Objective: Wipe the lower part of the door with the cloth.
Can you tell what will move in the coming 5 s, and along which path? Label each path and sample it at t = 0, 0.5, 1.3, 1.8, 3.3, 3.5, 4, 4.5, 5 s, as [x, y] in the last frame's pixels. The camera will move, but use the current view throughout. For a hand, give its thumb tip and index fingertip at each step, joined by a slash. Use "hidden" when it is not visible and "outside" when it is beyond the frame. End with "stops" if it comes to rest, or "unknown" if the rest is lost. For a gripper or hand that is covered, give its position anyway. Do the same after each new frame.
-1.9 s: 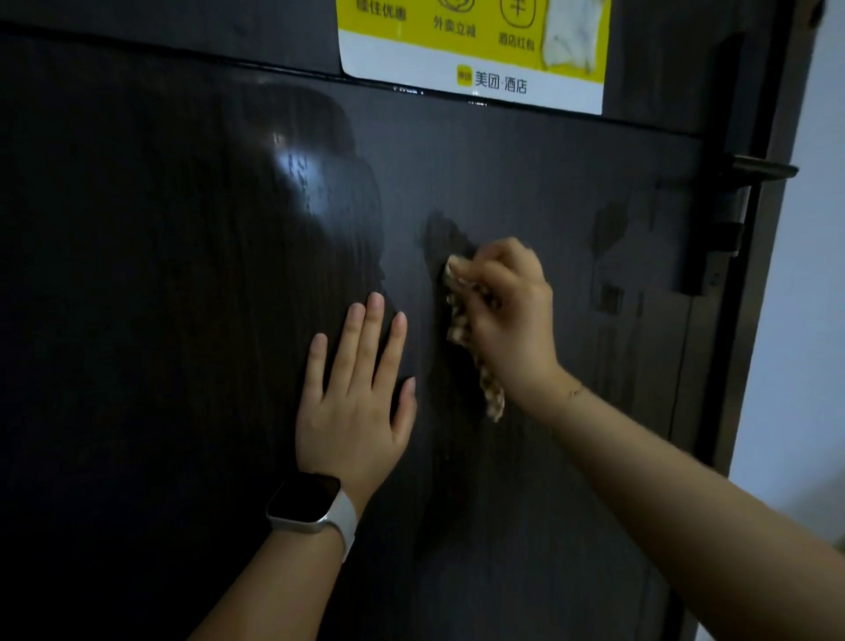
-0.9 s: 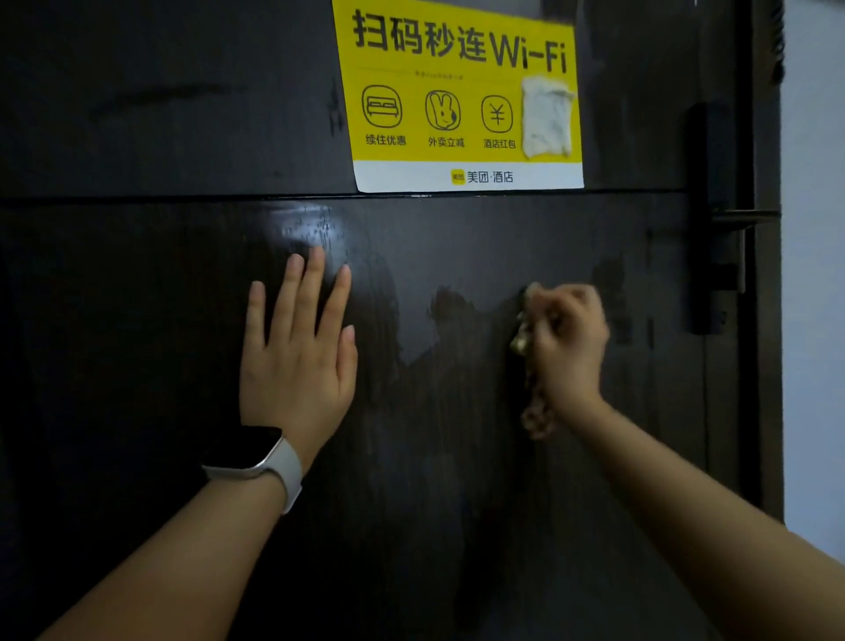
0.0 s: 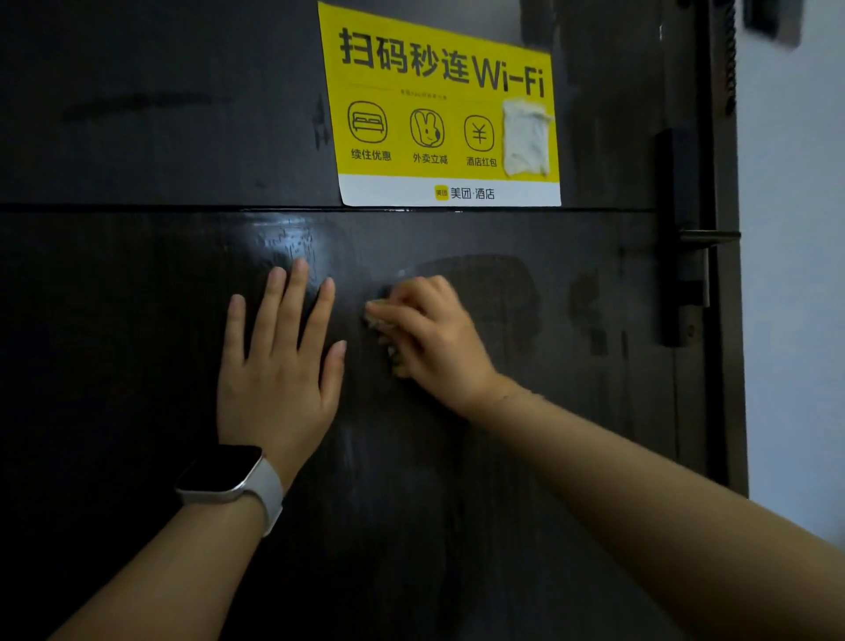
checkered cloth: [385, 337] [337, 267] [308, 254] [318, 306] [525, 302] [603, 272] [615, 238] [616, 253] [634, 338]
left hand: [334, 338]/[315, 274] [332, 339]/[313, 276] [323, 338]/[287, 274] [312, 332]/[283, 272] [452, 310]/[435, 256] [532, 288]/[521, 238] [535, 291]/[527, 243] [536, 290]/[527, 242] [541, 303]/[534, 251]
right hand: [395, 318]/[382, 300] [348, 242]/[343, 235] [320, 247]/[312, 234] [326, 288]/[313, 278] [521, 256]/[516, 257] [610, 242]/[602, 241] [623, 261]/[623, 226] [592, 264]/[577, 219] [644, 375]/[645, 325]

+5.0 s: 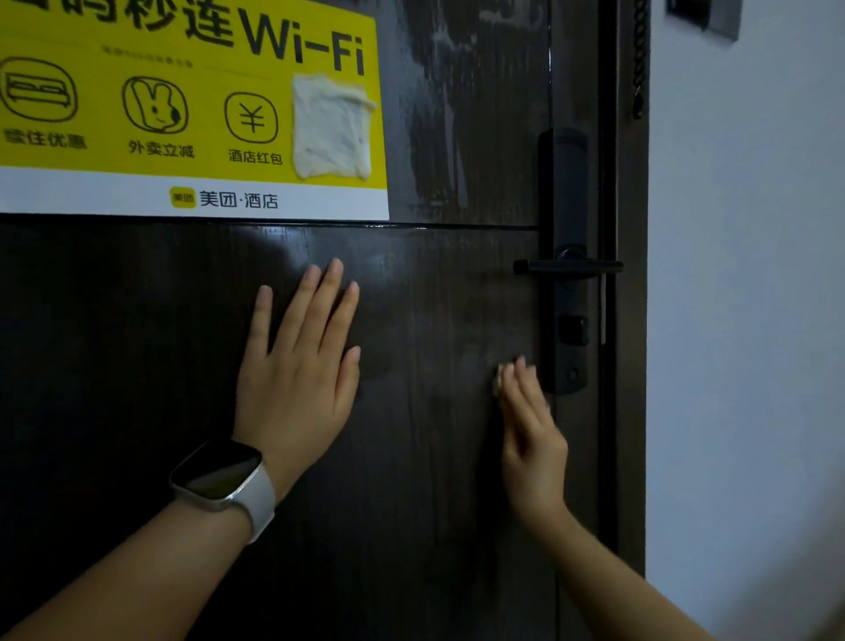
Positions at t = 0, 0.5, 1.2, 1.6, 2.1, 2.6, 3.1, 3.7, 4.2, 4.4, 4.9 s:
checkered cloth: [502, 381] [460, 335] [449, 352] [453, 535] [393, 505] [398, 381] [378, 376] [326, 380] outside outside outside
left hand: [350, 344]/[342, 278] [371, 485]/[344, 384] [374, 489]/[348, 383] [369, 490]/[348, 380] [296, 533]/[290, 427] [277, 551]/[239, 434] [275, 553]/[241, 434] [257, 594]/[228, 434] [247, 629]/[254, 501] outside outside
right hand: [512, 425]/[511, 368] [471, 340]/[465, 314] [459, 353]/[450, 346] [470, 545]/[446, 529] [414, 515]/[384, 492] [414, 382]/[402, 372] [394, 336]/[382, 325] [336, 351]/[319, 336] outside outside outside

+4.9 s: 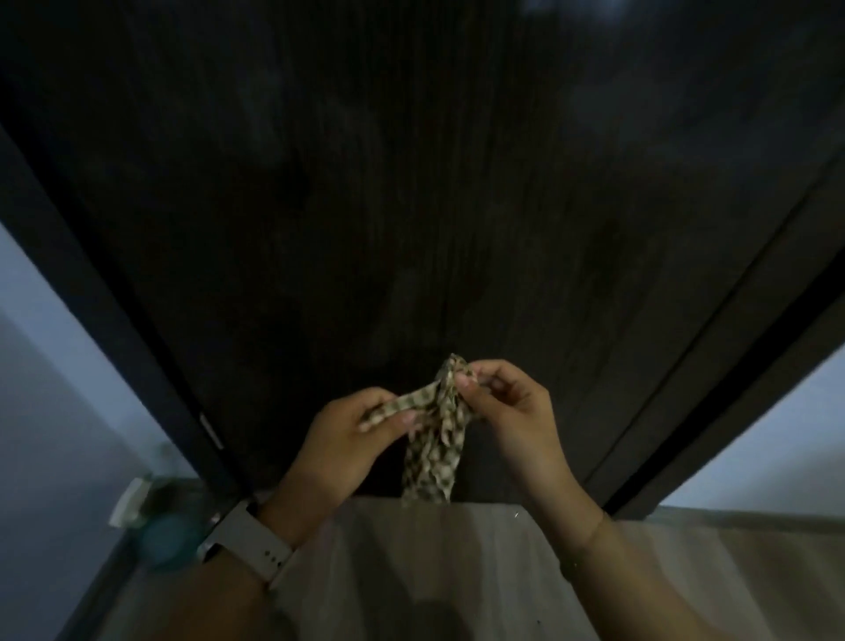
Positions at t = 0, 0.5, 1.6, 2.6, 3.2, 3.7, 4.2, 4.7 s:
checkered cloth: [434, 430] [365, 452] [426, 481] [435, 404] [453, 405] [441, 455] [449, 403] [436, 460]
left hand: [412, 415]/[415, 424] [324, 419]/[336, 422] [406, 473]/[411, 458] [426, 384]/[421, 388] [439, 386]/[429, 389] [424, 440]/[419, 444] [434, 384]/[426, 387] [423, 442]/[418, 447]
right hand: [459, 383]/[456, 379] [392, 437]/[385, 446] [432, 458]/[425, 437] [480, 409]/[457, 372] [473, 399]/[457, 366] [476, 405]/[461, 368] [483, 405]/[467, 374] [483, 407]/[466, 372]

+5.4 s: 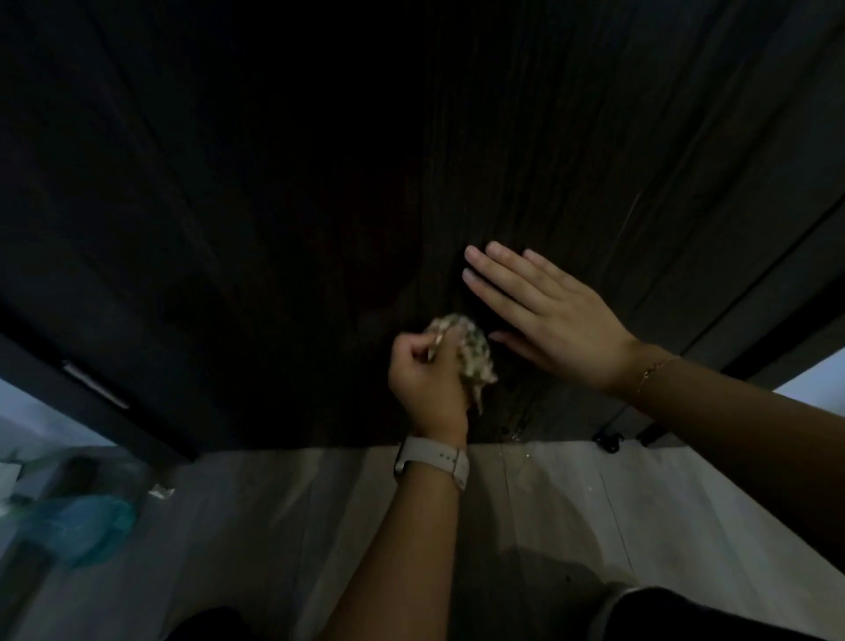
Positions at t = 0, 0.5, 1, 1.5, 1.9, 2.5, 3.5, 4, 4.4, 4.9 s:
checkered cloth: [466, 352] [511, 374] [605, 322] [638, 264] [667, 226] [689, 217] [786, 286] outside outside outside
left hand: [451, 332]/[438, 341] [498, 347]/[485, 357] [585, 286]/[570, 297] [622, 217]/[599, 227] [651, 174]/[629, 181] [665, 164]/[645, 168] [798, 173]/[784, 116] [642, 161]/outside [625, 160]/outside [606, 159]/outside
right hand: [496, 319]/[471, 259] [645, 299]/[686, 225] [667, 292]/[703, 215] [673, 286]/[741, 187] [678, 286]/[735, 188] [682, 282]/[748, 187] [821, 222]/[825, 189] outside [812, 138]/outside outside

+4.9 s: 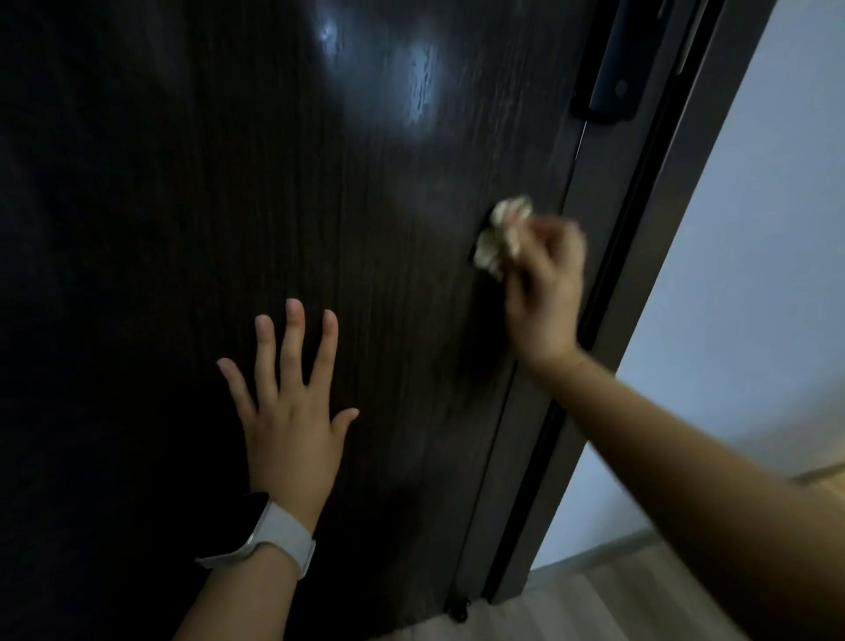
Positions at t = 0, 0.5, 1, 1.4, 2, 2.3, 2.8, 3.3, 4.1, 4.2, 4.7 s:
checkered cloth: [500, 238] [494, 206] [434, 366] [543, 237] [530, 319] [609, 235] [568, 294] [593, 193] [560, 265] [545, 334] [537, 252]
left hand: [350, 418]/[322, 315] [322, 429]/[320, 319] [340, 423]/[322, 318] [361, 396]/[337, 296] [366, 393]/[338, 291] [446, 365]/[451, 266] [454, 333]/[456, 239] [460, 337]/[461, 236] [457, 340]/[465, 243] stops
right hand: [518, 255]/[511, 218] [513, 210]/[498, 174] [439, 370]/[436, 368] [557, 237]/[547, 227] [540, 302]/[540, 299] [625, 234]/[614, 210] [563, 311]/[558, 283] [604, 214]/[590, 178] [569, 284]/[558, 251] [552, 347]/[539, 317] [550, 262]/[542, 229]

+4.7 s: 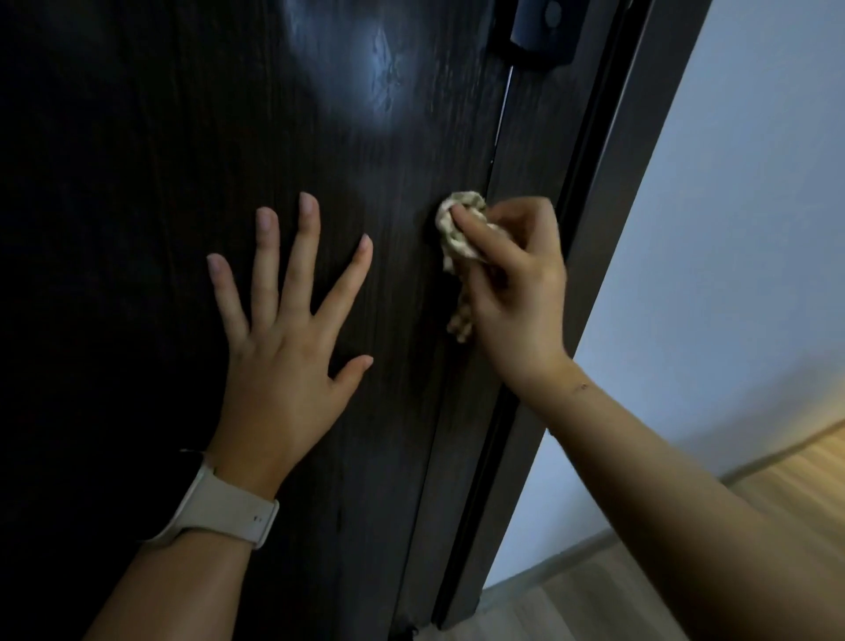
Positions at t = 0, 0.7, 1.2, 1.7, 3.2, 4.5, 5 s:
checkered cloth: [461, 238] [494, 404] [452, 454] [427, 589] [375, 565] [330, 630] [255, 587]
left hand: [361, 352]/[358, 232] [395, 477]/[427, 392] [381, 483]/[419, 402] [391, 479]/[432, 405] [233, 534]/[287, 451] stops
right hand: [477, 251]/[465, 208] [510, 416]/[503, 376] [448, 461]/[443, 452] [435, 602]/[432, 584] [381, 547]/[394, 534] [350, 619]/[355, 600] [279, 571]/[293, 568]

